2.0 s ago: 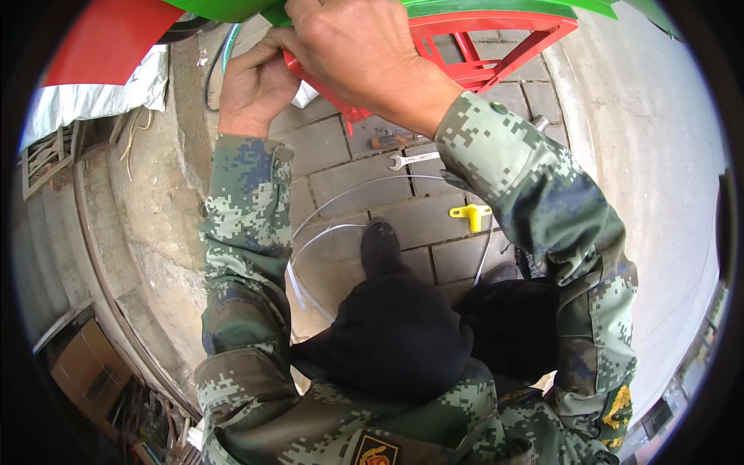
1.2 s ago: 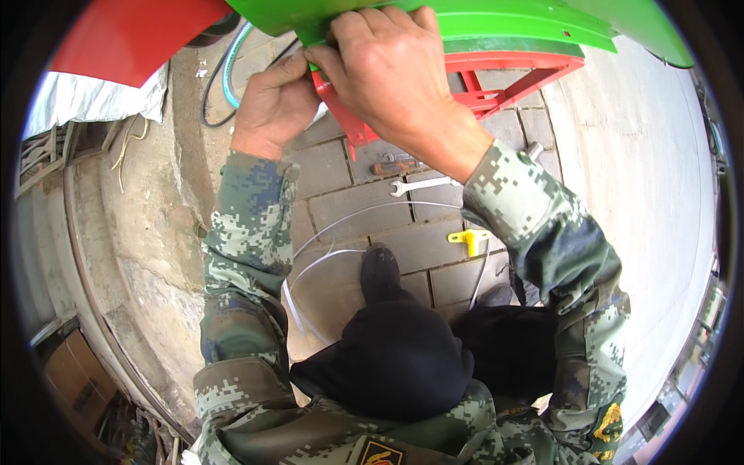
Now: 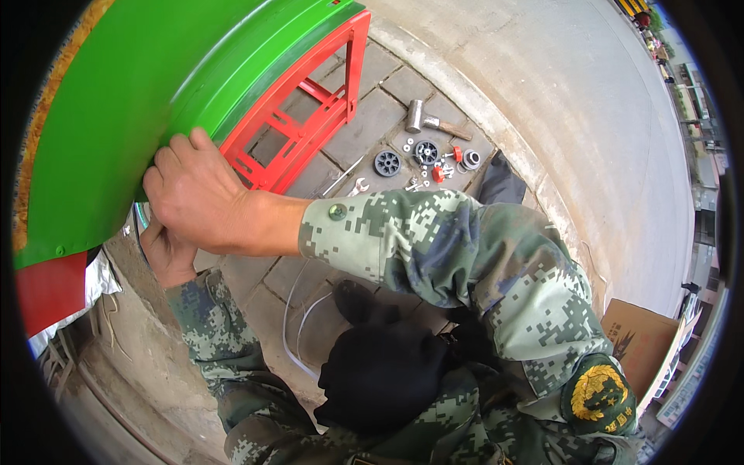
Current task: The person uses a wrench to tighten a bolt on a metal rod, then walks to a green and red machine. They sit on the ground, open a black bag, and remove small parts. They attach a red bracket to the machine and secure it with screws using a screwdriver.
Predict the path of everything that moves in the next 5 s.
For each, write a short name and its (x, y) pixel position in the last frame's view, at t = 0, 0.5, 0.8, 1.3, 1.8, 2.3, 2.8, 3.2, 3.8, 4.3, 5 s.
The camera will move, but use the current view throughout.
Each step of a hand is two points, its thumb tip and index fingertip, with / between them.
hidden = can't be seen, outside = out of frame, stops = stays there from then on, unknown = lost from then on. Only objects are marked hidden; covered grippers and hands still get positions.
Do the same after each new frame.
screwdriver with worn brown handle: (290, 217) (290, 217) (290, 217) (321, 103) outside outside outside outside outside outside outside
left hand: (157, 210)/(162, 185) (151, 211)/(156, 181) (150, 204)/(157, 176) (152, 213)/(153, 192) (153, 222)/(156, 202) (154, 227)/(156, 203) (155, 225)/(157, 203) (159, 216)/(162, 192) (157, 223)/(157, 201) (155, 222)/(157, 199) (148, 211)/(153, 190)
right hand: (170, 203)/(171, 187) (172, 205)/(168, 189) (314, 216)/(309, 204) (290, 229)/(290, 220) unknown

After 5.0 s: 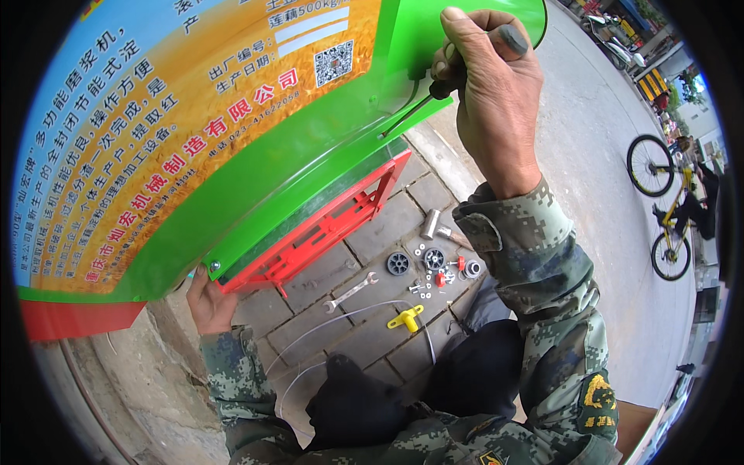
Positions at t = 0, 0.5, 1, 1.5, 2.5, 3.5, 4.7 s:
screwdriver with worn brown handle: (449, 79) (444, 97) (427, 101) (418, 128) (371, 184) hidden hidden
left hand: (198, 269)/(204, 250) (202, 268)/(207, 246) (202, 273)/(209, 254) (202, 277)/(208, 256) (200, 281)/(204, 259) (171, 288)/(178, 267) (405, 327)/(402, 326)
right hand: (459, 11)/(462, 29) (479, 23)/(478, 68) (456, 40)/(440, 51) (429, 75)/(424, 73) (301, 198)/(339, 167) (357, 331)/(365, 328) (417, 300)/(421, 298)

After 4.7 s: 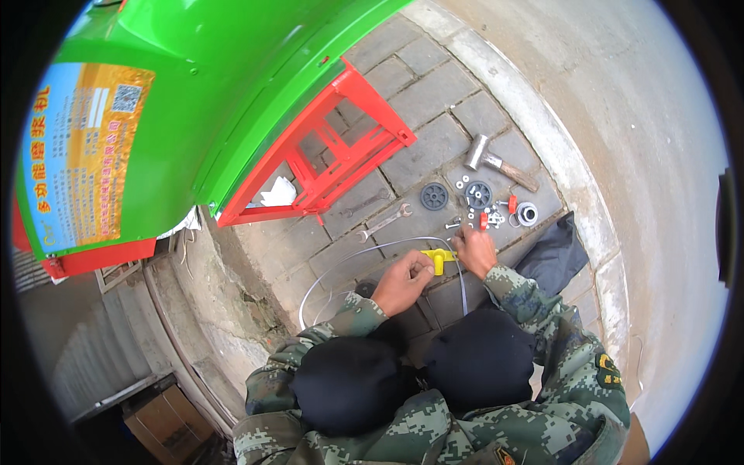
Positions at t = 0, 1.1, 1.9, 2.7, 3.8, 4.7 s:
short silver bolt: hidden hidden (359, 61) (324, 48) (348, 55) hidden
small silver nut: hidden hidden hidden (459, 224) (455, 225) (369, 52)
left hand: (430, 270)/(428, 267) (367, 96)/(360, 85) (338, 98)/(340, 79) (298, 77)/(312, 62) (307, 84)/(327, 64) (362, 96)/(362, 86)
right hand: (455, 238)/(462, 236) (461, 222)/(458, 229) (447, 228)/(446, 236) (506, 198)/(503, 203) (456, 226)/(460, 219) (373, 56)/(372, 44)

